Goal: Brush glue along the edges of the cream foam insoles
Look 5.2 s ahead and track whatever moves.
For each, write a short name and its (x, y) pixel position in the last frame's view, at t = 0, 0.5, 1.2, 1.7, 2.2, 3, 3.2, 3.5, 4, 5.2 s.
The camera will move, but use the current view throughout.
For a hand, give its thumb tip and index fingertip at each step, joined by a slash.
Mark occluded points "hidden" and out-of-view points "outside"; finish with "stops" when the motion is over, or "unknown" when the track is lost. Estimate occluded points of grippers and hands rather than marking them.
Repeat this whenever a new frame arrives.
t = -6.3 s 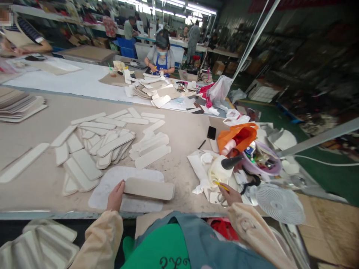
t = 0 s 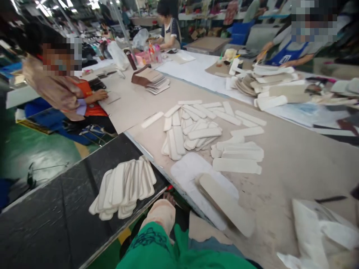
yellow-handled glue brush: hidden hidden outside (289, 256) (233, 194) (232, 196) (251, 215) (277, 241) (236, 203) (281, 253)

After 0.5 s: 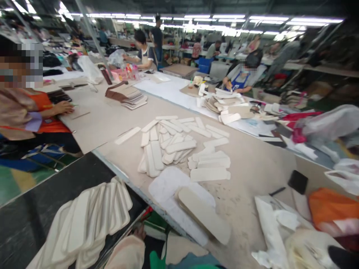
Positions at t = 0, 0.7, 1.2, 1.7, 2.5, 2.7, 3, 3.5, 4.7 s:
yellow-handled glue brush: hidden outside (253, 251) (207, 203) (207, 205) (224, 220) (245, 240) (210, 212) (250, 251)
left hand: (153, 235)/(151, 229) (166, 206)/(165, 205) (183, 190)/(182, 188) (181, 191)/(180, 192) (180, 192)/(180, 194) (180, 192)/(180, 194) (181, 192)/(180, 194) (183, 193)/(182, 194) (185, 193)/(182, 194)

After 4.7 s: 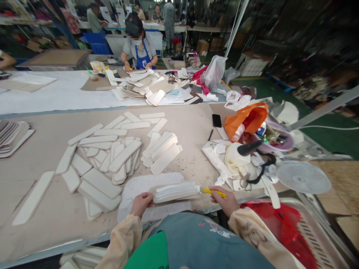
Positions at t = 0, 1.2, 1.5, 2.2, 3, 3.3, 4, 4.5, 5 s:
yellow-handled glue brush: (211, 191) (232, 183) (230, 183) (232, 179) (225, 180) (215, 179) (202, 181) stops
cream foam insole strip: (167, 159) (167, 159) (166, 159) (165, 159) (189, 189) (183, 188) (178, 191) stops
left hand: (154, 195)/(153, 198) (155, 173)/(153, 171) (154, 173)/(153, 173) (150, 172)/(151, 173) (171, 187)/(167, 183) (163, 190)/(158, 189) (154, 195)/(152, 192) stops
right hand: (213, 191)/(210, 190) (240, 181)/(236, 183) (238, 183)/(236, 184) (242, 178)/(234, 176) (219, 184)/(222, 179) (208, 185)/(213, 183) (197, 186)/(200, 185) stops

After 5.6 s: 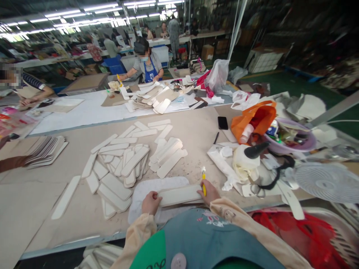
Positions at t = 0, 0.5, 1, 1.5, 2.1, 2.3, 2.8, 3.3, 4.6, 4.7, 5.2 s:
yellow-handled glue brush: (204, 182) (193, 193) (215, 186) (202, 182) (211, 190) (213, 191) (214, 189) (212, 187) (203, 185) stops
beige rounded insole board: (181, 197) (181, 197) (182, 195) (179, 190) (180, 188) (181, 189) (179, 187) (180, 185) (173, 185) (173, 185) (143, 177)
cream foam insole strip: (181, 195) (176, 196) (181, 194) (179, 189) (180, 187) (181, 187) (179, 185) (179, 184) (173, 184) (173, 184) (144, 176)
left hand: (160, 197)/(158, 196) (160, 196)/(157, 196) (161, 194)/(158, 196) (168, 180)/(162, 178) (163, 173)/(162, 169) (166, 175)/(164, 171) (163, 173)/(161, 169) (163, 172)/(162, 168) (164, 179)/(161, 171) (165, 179)/(162, 171) (141, 177)/(140, 171)
right hand: (201, 190)/(201, 186) (195, 198)/(192, 200) (212, 191)/(212, 189) (197, 194)/(202, 185) (202, 194)/(209, 191) (205, 196)/(212, 192) (209, 192)/(213, 190) (204, 194)/(211, 190) (196, 190)/(202, 188) (196, 191)/(202, 188) (196, 185)/(201, 184)

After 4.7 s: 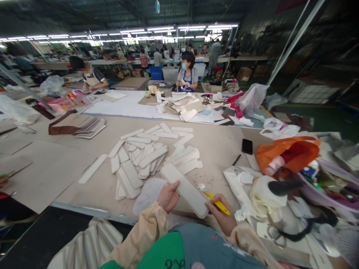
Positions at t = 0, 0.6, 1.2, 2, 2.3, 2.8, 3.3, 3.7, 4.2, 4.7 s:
yellow-handled glue brush: (215, 200) (215, 198) (213, 200) (183, 200) (180, 199) (201, 203) (220, 211) (187, 201) (187, 204) (216, 214)
beige rounded insole board: (186, 190) (161, 173) (155, 166) (149, 158) stops
cream foam insole strip: (186, 189) (161, 173) (155, 165) (149, 158) stops
left hand: (181, 182)/(179, 173) (159, 172)/(158, 166) unknown
right hand: (207, 204)/(214, 204) (209, 198)/(213, 200) (210, 197)/(210, 201) (183, 203)/(181, 204) (178, 202)/(177, 203) (199, 203)/(198, 205) (217, 208)/(216, 212) (186, 202)/(185, 203) (186, 206)/(186, 207) (214, 214)/(213, 216)

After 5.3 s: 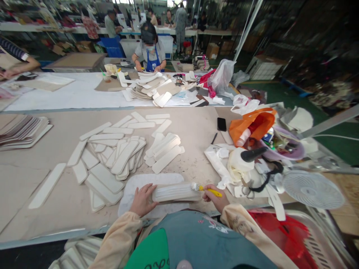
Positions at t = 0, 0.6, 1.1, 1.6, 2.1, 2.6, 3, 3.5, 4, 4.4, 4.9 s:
yellow-handled glue brush: (208, 190) (212, 194) (222, 192) (222, 194) (224, 190) (224, 180) (214, 189) (201, 182) (198, 181) (197, 181) (188, 188)
cream foam insole strip: (168, 159) (168, 159) (168, 159) (168, 159) (167, 158) (173, 173) (184, 200) (176, 192) (176, 192) (175, 192) (170, 192)
left hand: (155, 202)/(156, 186) (155, 203)/(156, 186) (150, 179)/(152, 178) (157, 171)/(154, 170) (156, 166)/(152, 165) (156, 179)/(155, 174) (162, 204)/(159, 202) (154, 195)/(151, 192) stops
right hand: (206, 190)/(205, 191) (209, 195)/(208, 196) (219, 191)/(218, 190) (218, 193)/(218, 192) (220, 188)/(218, 186) (220, 180)/(220, 178) (207, 194)/(213, 191) (195, 186)/(198, 185) (193, 185)/(196, 184) (194, 185)/(196, 185) (188, 194)/(185, 194)

